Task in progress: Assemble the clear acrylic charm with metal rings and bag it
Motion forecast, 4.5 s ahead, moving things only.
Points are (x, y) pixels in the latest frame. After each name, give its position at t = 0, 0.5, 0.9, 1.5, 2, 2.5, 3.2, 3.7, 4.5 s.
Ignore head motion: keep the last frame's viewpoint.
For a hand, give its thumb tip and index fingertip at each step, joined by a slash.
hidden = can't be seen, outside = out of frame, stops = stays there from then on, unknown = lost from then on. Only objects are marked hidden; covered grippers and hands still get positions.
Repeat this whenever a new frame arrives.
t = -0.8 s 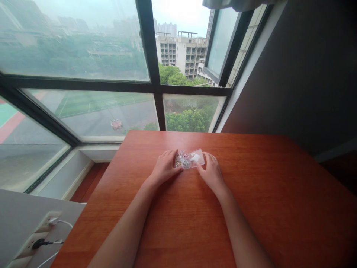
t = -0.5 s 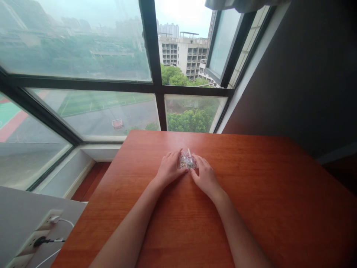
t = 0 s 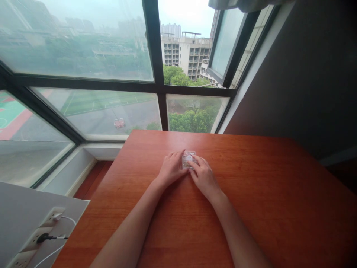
small clear plastic hinged box: (189, 160) (189, 160) (189, 160) (189, 161) (190, 163) (190, 163) (190, 163) (193, 158) (229, 156)
left hand: (187, 169)/(185, 151) (189, 170)/(186, 152) (189, 167)/(187, 152) (187, 170)/(187, 153) (188, 173)/(189, 155) (190, 174)/(188, 156) (189, 173)/(188, 156) (189, 162)/(186, 151) (187, 166)/(188, 160)
right hand: (192, 168)/(187, 162) (193, 168)/(187, 163) (193, 167)/(186, 163) (193, 166)/(187, 164) (192, 171)/(188, 159) (192, 171)/(188, 161) (193, 171)/(189, 160) (193, 165)/(196, 156) (228, 162)/(233, 156)

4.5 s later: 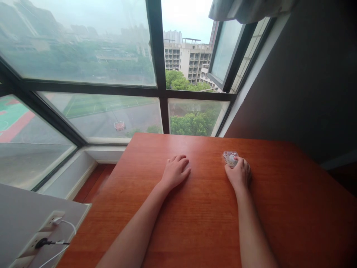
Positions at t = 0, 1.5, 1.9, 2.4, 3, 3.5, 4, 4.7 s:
left hand: (189, 169)/(190, 163) (189, 167)/(190, 164) (188, 167)/(189, 165) (188, 168)/(189, 164) (191, 171)/(194, 171) stops
right hand: (229, 165)/(234, 159) (197, 168)/(197, 175) (197, 168)/(197, 175) (196, 168)/(196, 174) (196, 170)/(193, 172) stops

